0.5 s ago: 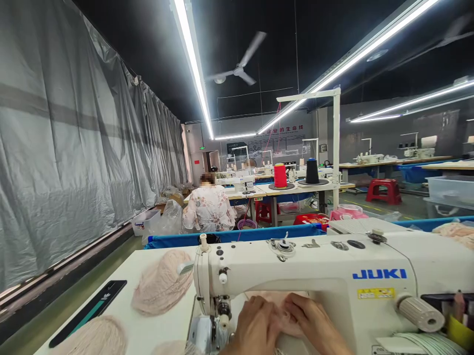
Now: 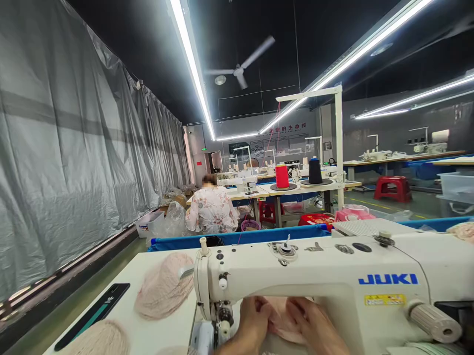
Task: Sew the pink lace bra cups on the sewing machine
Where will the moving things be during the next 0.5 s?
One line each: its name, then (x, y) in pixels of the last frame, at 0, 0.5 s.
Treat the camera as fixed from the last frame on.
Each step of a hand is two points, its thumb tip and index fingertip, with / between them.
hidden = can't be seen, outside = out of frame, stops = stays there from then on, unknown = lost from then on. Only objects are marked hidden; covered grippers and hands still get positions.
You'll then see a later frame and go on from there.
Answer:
sheer pink mesh lining piece: (281, 318) outside
left hand: (268, 308)/(268, 305) (279, 332)/(270, 298)
right hand: (281, 296)/(286, 313) outside

